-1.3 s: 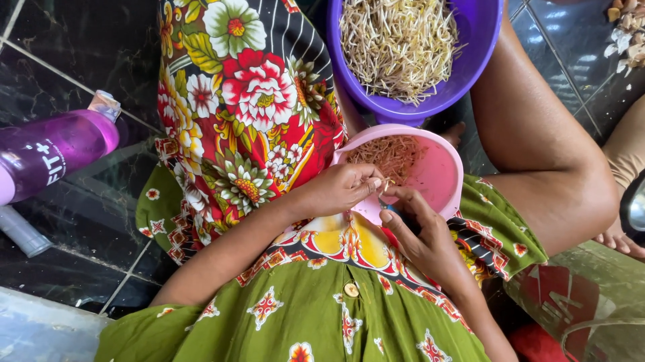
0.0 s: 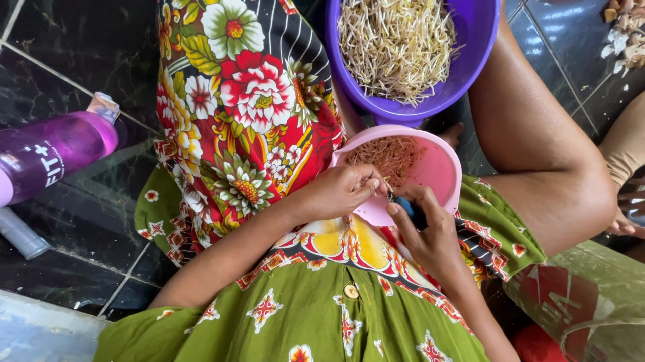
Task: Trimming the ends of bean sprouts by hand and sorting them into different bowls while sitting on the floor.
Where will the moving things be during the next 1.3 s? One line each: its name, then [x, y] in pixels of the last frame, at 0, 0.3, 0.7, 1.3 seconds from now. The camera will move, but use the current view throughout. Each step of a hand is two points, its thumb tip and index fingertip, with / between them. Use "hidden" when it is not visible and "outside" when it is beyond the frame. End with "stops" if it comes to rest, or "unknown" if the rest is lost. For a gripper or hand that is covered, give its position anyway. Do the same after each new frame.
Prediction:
small blue-handled knife: [401, 204] [412, 208] [419, 200] outside
right hand: [388, 207]/[394, 189] [400, 215]/[401, 185] [389, 198]/[390, 188] [424, 14]/outside

